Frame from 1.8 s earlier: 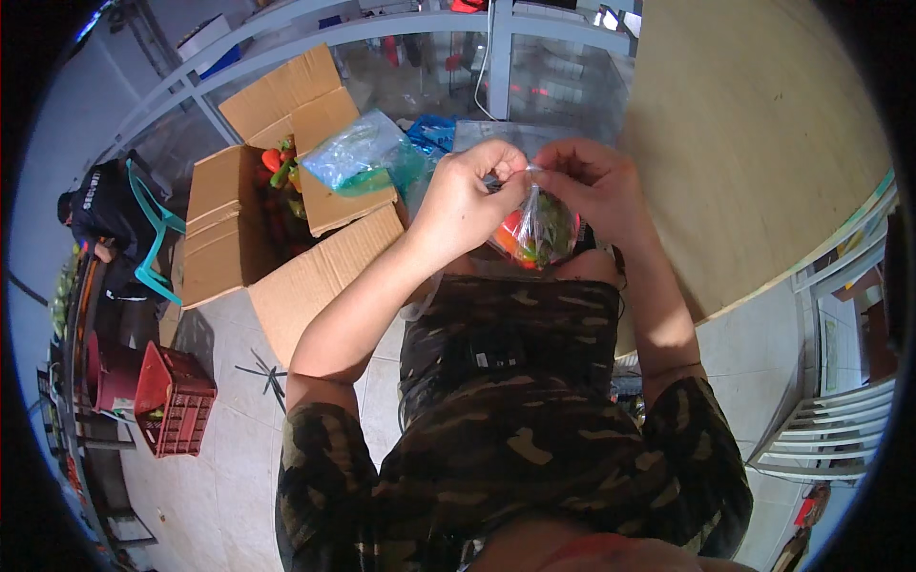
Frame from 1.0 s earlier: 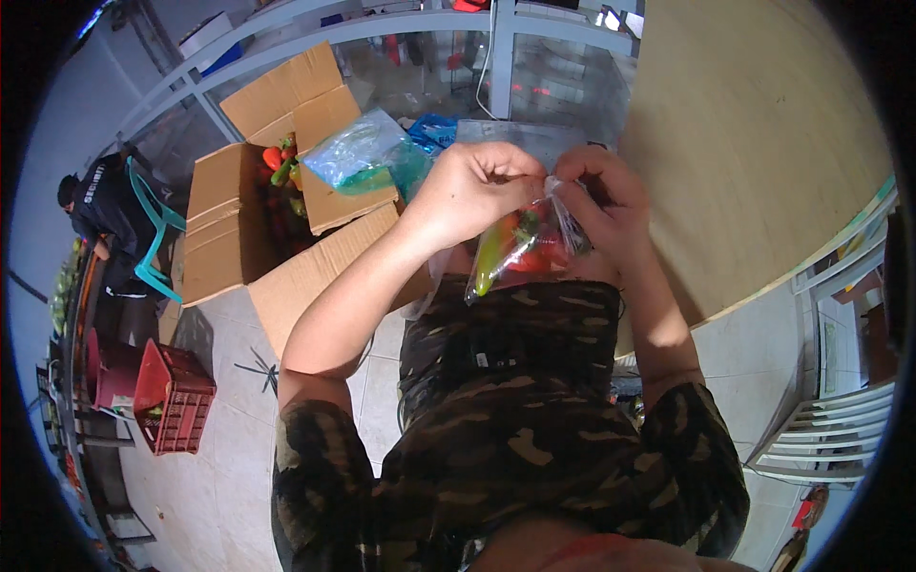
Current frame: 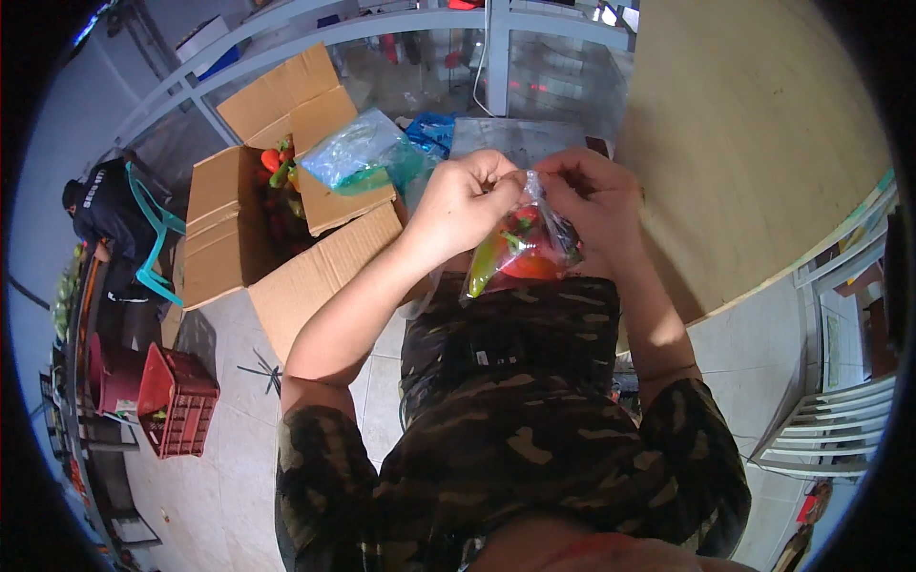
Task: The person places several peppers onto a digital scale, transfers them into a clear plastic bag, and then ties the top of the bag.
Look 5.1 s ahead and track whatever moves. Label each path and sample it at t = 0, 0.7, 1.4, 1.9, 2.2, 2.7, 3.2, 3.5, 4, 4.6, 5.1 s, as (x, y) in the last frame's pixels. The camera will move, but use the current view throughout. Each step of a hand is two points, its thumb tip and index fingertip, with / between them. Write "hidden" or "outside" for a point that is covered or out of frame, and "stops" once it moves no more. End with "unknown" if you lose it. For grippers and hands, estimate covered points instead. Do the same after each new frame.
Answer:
clear bag filled with red and green peppers: (524, 245) (529, 217) (489, 264) (462, 256) (479, 266) (442, 208) (641, 28) (531, 277) (481, 186) (507, 209) (513, 175)
left hand: (519, 180)/(518, 191) (510, 168)/(521, 157) (486, 181)/(512, 209) (471, 185)/(526, 228) (488, 217)/(543, 225) (477, 137)/(471, 159) (628, 105)/(627, 97) (572, 200)/(582, 194) (501, 131)/(502, 132) (530, 149)/(526, 151) (519, 121)/(517, 121)
right hand: (548, 184)/(544, 170) (542, 149)/(538, 140) (539, 110)/(528, 110) (576, 88)/(558, 87) (607, 55)/(582, 48) (559, 120)/(553, 118) (603, 139)/(578, 143) (585, 157)/(572, 149) (564, 153)/(566, 149) (570, 157)/(567, 157) (549, 137)/(546, 150)

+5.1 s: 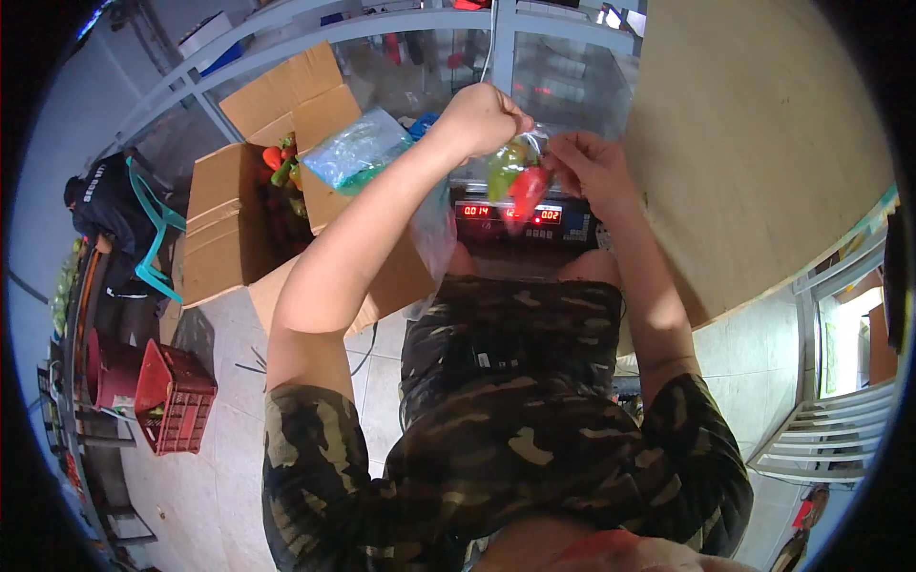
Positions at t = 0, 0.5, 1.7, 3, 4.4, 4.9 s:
clear bag filled with red and green peppers: (518, 179) (684, 169) (530, 221) (521, 233) (538, 245) (529, 229)
left hand: (525, 125)/(522, 124) (617, 156)/(623, 150) (540, 155)/(534, 158) (533, 160)/(534, 167) (532, 177)/(539, 161) (543, 172)/(545, 161)
right hand: (555, 141)/(552, 154) (581, 185)/(564, 178) (550, 143)/(545, 139) (540, 180)/(542, 165) (558, 165)/(562, 153) (568, 179)/(570, 168)

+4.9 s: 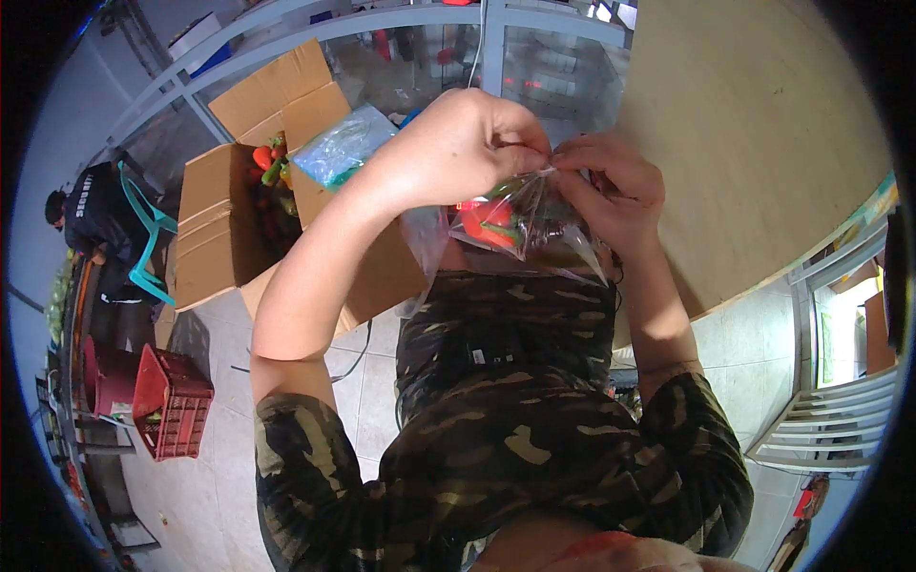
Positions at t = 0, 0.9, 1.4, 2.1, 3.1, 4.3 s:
clear bag filled with red and green peppers: (521, 223) (527, 247) (520, 236) (523, 245) (528, 288) (629, 343)
left hand: (534, 165)/(536, 154) (517, 178)/(524, 175) (523, 174)/(516, 180) (520, 192)/(513, 179) (544, 232)/(528, 223) (376, 145)/(344, 105)
right hand: (560, 172)/(562, 160) (534, 197)/(538, 183) (537, 188)/(543, 177) (526, 199)/(519, 178) (550, 240)/(546, 219) (685, 346)/(685, 346)

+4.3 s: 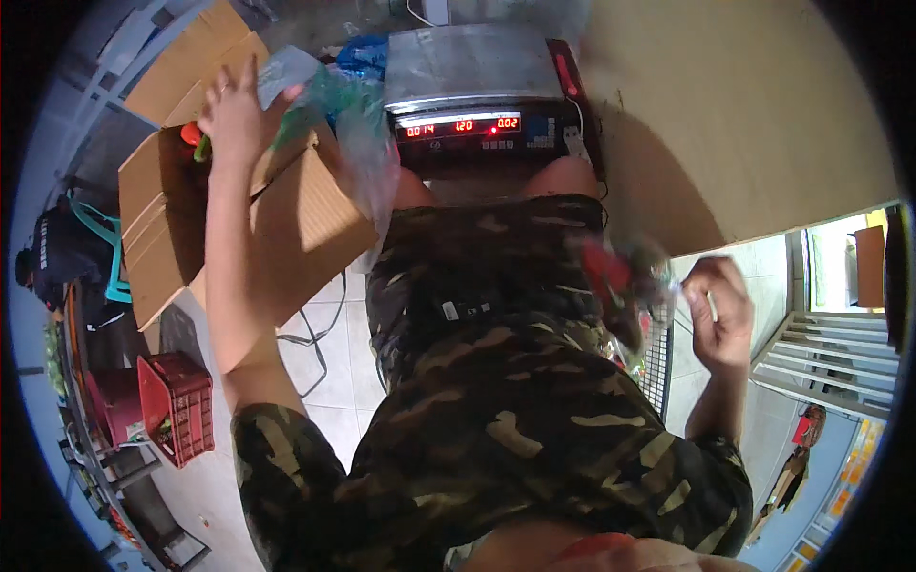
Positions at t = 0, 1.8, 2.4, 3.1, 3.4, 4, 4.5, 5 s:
empty clear plastic bag: hidden (307, 97) (338, 33) (373, 167) (390, 164) (396, 175) (457, 67) (453, 79)
bluish pack of plastic bags: (291, 83) (264, 100) (261, 99) (249, 107) stops
left hand: (294, 88)/(250, 56) (287, 118)/(260, 100) (290, 128)/(263, 106) (425, 36)/(399, 51) (430, 60)/(390, 61) (406, 51)/(407, 94) (363, 128)/(369, 120) (338, 100)/(349, 118)
right hand: (693, 291)/(693, 291) (311, 98)/(316, 92) outside outside (410, 40)/(408, 39) (423, 53)/(418, 61) outside (577, 19)/(573, 31)

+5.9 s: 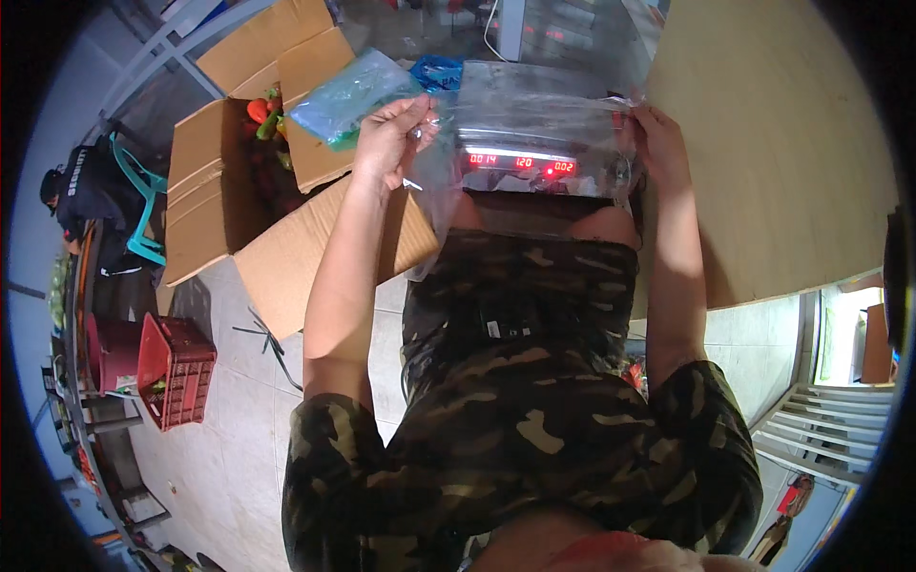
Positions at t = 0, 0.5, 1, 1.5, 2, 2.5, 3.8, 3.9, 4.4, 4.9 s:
empty clear plastic bag: (530, 140) (532, 136) (528, 144) (525, 156) (541, 152) (535, 187) (604, 220) (592, 220) (584, 230) (600, 202)
bluish pack of plastic bags: (348, 94) (348, 94) (348, 94) (348, 94) (348, 94) (348, 94) (354, 85) (350, 90) (348, 68) (336, 73)
left hand: (418, 95)/(429, 107) (418, 96)/(431, 116) (462, 76)/(457, 106) (520, 133)/(513, 154) (494, 159)/(495, 154) (518, 173)/(530, 153) (371, 120)/(366, 99) (355, 128)/(348, 104) (336, 95)/(340, 81) (294, 171)/(276, 175)
right hand: (638, 102)/(629, 113) (637, 110)/(631, 120) (594, 116)/(592, 119) (573, 119)/(559, 121) (597, 105)/(587, 110) (544, 168)/(538, 161) (683, 235)/(674, 200) (671, 230)/(654, 202) (650, 228)/(640, 173) (647, 212)/(642, 200)

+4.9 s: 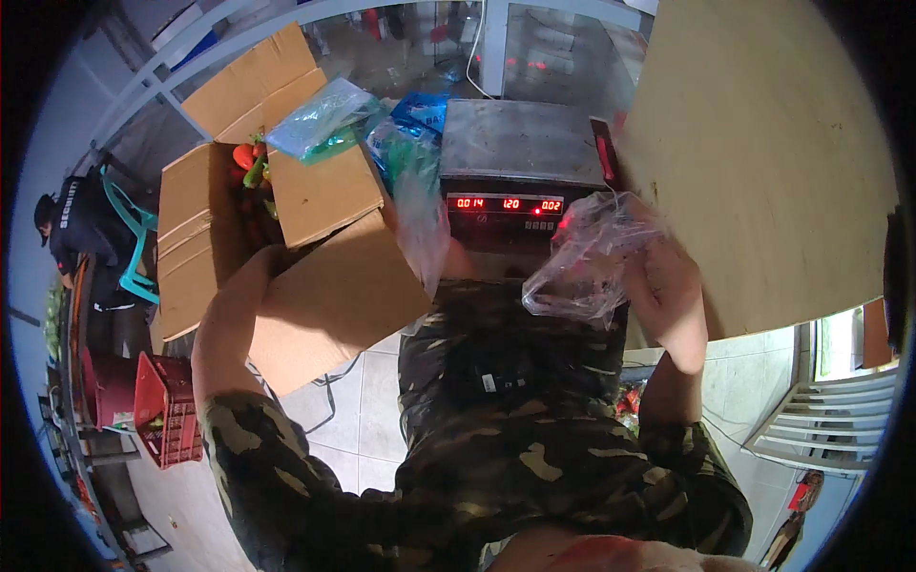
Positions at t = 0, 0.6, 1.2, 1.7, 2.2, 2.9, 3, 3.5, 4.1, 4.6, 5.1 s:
empty clear plastic bag: (590, 257) (364, 244) (343, 258) (341, 257) (341, 256) (340, 261) (339, 262) (339, 261) (338, 261) (374, 275) (318, 258)
handful of green and red peppers: hidden hidden hidden hidden hidden hidden hidden hidden (212, 185) (476, 129) (515, 143)
left hand: (282, 219)/(265, 222) (281, 196)/(267, 176) (277, 175)/(261, 167) (281, 173)/(265, 163) (284, 185)/(267, 172) (296, 219)/(282, 197) (296, 224)/(283, 201) (304, 250)/(300, 219) (229, 190)/(223, 154) (484, 150)/(485, 112) (512, 151)/(507, 120)
right hand: (637, 264)/(632, 253) (380, 246)/(359, 210) (353, 278)/(330, 220) (351, 276)/(333, 223) (353, 276)/(328, 221) (352, 280)/(330, 230) (352, 279)/(332, 227) (355, 281)/(328, 232) (347, 280)/(329, 227) (343, 272)/(326, 233) (345, 262)/(325, 238)

